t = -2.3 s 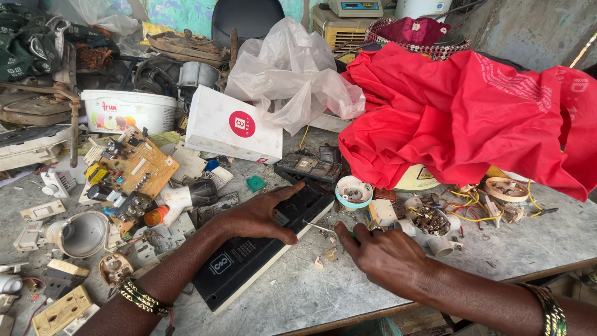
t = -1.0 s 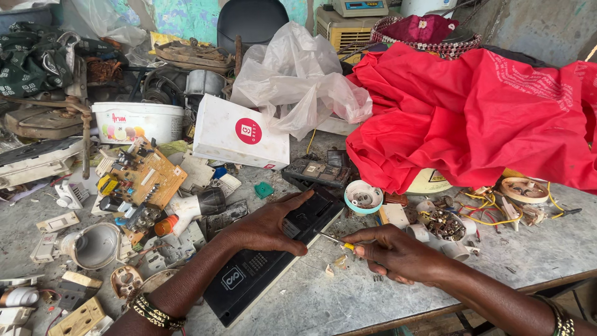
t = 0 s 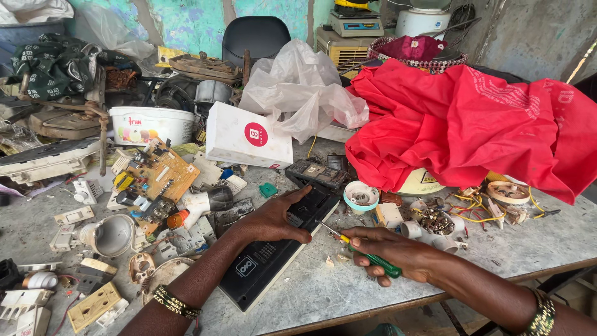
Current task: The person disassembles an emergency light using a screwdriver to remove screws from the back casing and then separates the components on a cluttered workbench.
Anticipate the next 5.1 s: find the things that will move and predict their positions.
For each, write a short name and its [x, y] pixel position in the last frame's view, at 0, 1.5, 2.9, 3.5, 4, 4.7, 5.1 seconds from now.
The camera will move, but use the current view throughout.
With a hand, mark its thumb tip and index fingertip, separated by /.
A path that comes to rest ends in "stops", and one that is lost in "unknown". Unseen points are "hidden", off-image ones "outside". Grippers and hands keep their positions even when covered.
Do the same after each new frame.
black and cream emergency light: [278, 245] [278, 241] [274, 243] [270, 240] [270, 238] [267, 230] [287, 223]
green and yellow screwdriver: [362, 252] [355, 230] [353, 225] [349, 223] [348, 223] [376, 186] [366, 196]
left hand: [310, 243]/[308, 183] [310, 241]/[309, 183] [308, 236]/[298, 180] [302, 234]/[298, 179] [302, 235]/[298, 179] [290, 217]/[291, 165] [304, 227]/[305, 157]
right hand: [351, 241]/[337, 245] [365, 244]/[355, 222] [352, 229]/[354, 227] [346, 229]/[347, 217] [349, 226]/[350, 220] [365, 198]/[369, 184] [371, 204]/[362, 195]

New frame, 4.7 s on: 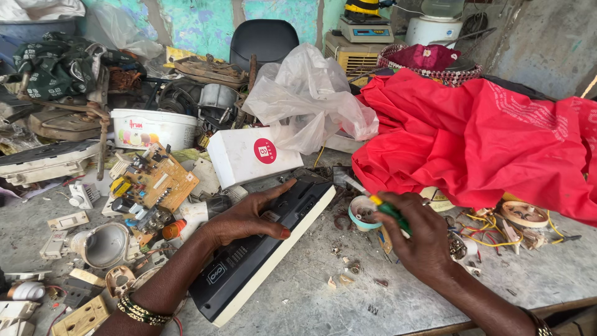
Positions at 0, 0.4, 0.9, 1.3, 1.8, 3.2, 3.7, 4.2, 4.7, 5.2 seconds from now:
black and cream emergency light: [265, 248] [287, 245] [287, 245] [271, 242] [275, 246] [271, 242] [271, 235] [265, 231] [270, 233] [271, 229]
green and yellow screwdriver: [382, 206] [371, 215] [341, 234] [360, 235] [380, 276] [390, 240] [359, 211] [331, 197] [336, 229] [347, 211]
left hand: [290, 236]/[293, 179] [305, 251]/[307, 173] [266, 197]/[294, 187] [238, 174]/[266, 206] [243, 188]/[271, 211] [248, 186]/[274, 185] [264, 185]/[256, 170] [270, 186]/[267, 160] [278, 185]/[267, 163] [242, 185]/[257, 139]
right hand: [371, 219]/[375, 204] [377, 225]/[367, 214] [317, 261]/[328, 246] [380, 247]/[355, 232] [395, 286]/[382, 266] [400, 260]/[393, 239] [334, 241]/[338, 199] [310, 221]/[317, 170] [339, 237]/[323, 206] [352, 222]/[337, 200]

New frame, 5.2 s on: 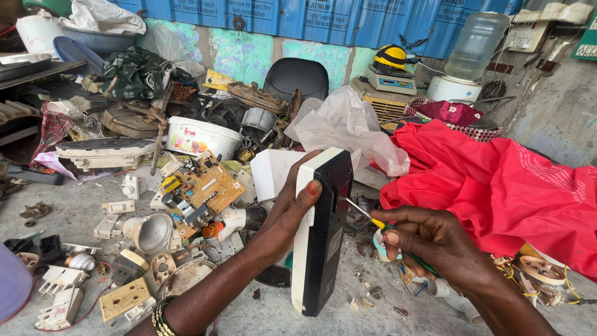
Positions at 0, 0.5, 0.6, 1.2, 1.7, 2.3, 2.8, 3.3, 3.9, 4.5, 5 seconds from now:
black and cream emergency light: [321, 231] [299, 226] [294, 227] [308, 232] [319, 232] [332, 239] [321, 242] [307, 236] [322, 226] [332, 231] [335, 235]
green and yellow screwdriver: [384, 227] [365, 206] [360, 201] [337, 214] [349, 222] [381, 203] [361, 218] [355, 214] [386, 243] [431, 235] [402, 255]
left hand: [313, 187]/[312, 155] [299, 186]/[298, 146] [291, 186]/[297, 147] [268, 159]/[285, 149] [281, 157]/[280, 146] [318, 177]/[319, 152] [288, 159]/[297, 148] [273, 155]/[288, 146] [298, 150]/[309, 136] [343, 163]/[341, 148] [374, 174]/[343, 152]
right hand: [390, 236]/[374, 217] [375, 206]/[359, 195] [371, 205]/[356, 193] [344, 226]/[331, 202] [355, 233]/[343, 210] [387, 211]/[360, 197] [368, 236]/[358, 203] [371, 221]/[353, 203] [387, 257]/[364, 218] [444, 250]/[429, 229] [409, 275]/[395, 239]

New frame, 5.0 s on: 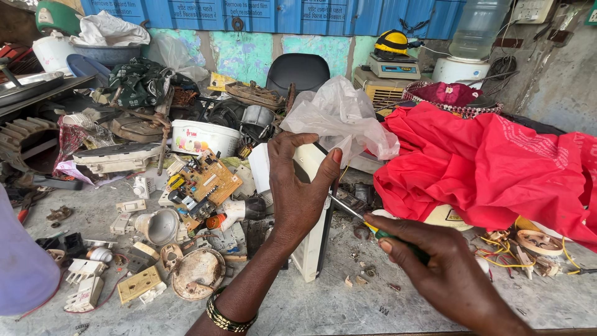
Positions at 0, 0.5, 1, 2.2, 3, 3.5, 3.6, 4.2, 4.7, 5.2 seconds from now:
black and cream emergency light: [312, 215] [318, 205] [312, 200] [348, 203] [304, 198] [298, 197] [298, 199] [333, 205] [305, 195] [301, 191]
green and yellow screwdriver: [377, 231] [359, 231] [338, 226] [370, 226] [320, 175] [341, 177] [331, 187] [345, 241] stops
left hand: [343, 157]/[317, 140] [349, 157]/[307, 141] [335, 156]/[297, 140] [315, 185]/[325, 175] [293, 184]/[300, 182] [269, 164]/[301, 172] [261, 162]/[297, 166] [306, 197]/[318, 186] [302, 178]/[298, 183] [314, 196]/[282, 168]
right hand: [383, 248]/[371, 217] [353, 244]/[355, 215] [327, 236]/[332, 210] [365, 201]/[364, 203] [311, 180]/[310, 174] [333, 171]/[327, 172] [336, 172]/[328, 178] [349, 180]/[343, 175] [322, 173]/[307, 170] [309, 229]/[305, 181]

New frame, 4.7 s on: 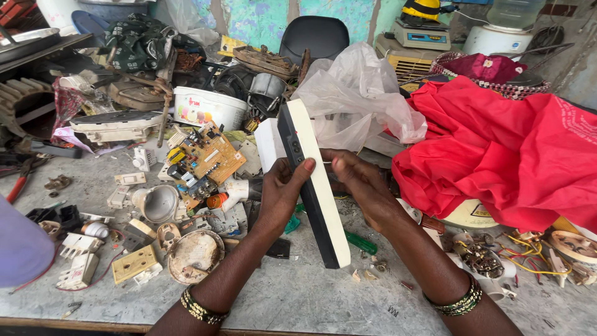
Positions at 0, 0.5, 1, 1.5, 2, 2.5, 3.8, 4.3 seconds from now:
black and cream emergency light: [313, 185] [309, 178] [312, 172] [329, 171] [307, 175] [291, 156] [262, 152] [271, 156]
green and yellow screwdriver: [356, 242] [356, 242] [356, 242] [356, 242] [356, 242] [346, 241] [337, 226] [347, 230]
left hand: [311, 166]/[307, 169] [324, 186]/[289, 151] [325, 186]/[295, 144] [312, 170]/[298, 164] [303, 164]/[313, 172] [273, 143]/[301, 156] [268, 148]/[249, 146] [278, 154]/[259, 147]
right hand: [335, 162]/[318, 155] [316, 223]/[314, 167] [323, 214]/[315, 164] [345, 159]/[326, 171] [323, 187]/[320, 164] [345, 246]/[353, 231] [352, 230]/[351, 223] [355, 237]/[356, 228]

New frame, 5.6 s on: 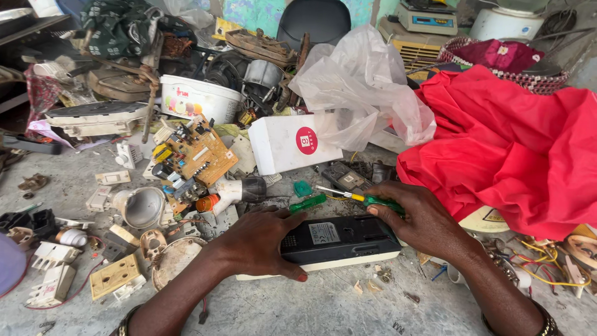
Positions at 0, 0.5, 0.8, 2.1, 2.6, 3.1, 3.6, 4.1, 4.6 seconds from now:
green and yellow screwdriver: [364, 199] [392, 239] [391, 223] [350, 205] [359, 206] [352, 204] [349, 214] [365, 245] [404, 243]
left hand: [305, 284]/[303, 215] [304, 279]/[306, 206] [306, 282]/[305, 210] [305, 287]/[305, 218] [308, 285]/[308, 215] [307, 286]/[308, 217] [307, 284]/[307, 218] [307, 281]/[307, 216] [315, 290]/[316, 223]
right hand: [369, 214]/[367, 194] [402, 251]/[382, 236] [398, 234]/[387, 218] [369, 207]/[349, 209] [374, 214]/[352, 209] [368, 208]/[349, 210] [363, 208]/[367, 210] [406, 277]/[382, 244] [410, 253]/[400, 226]

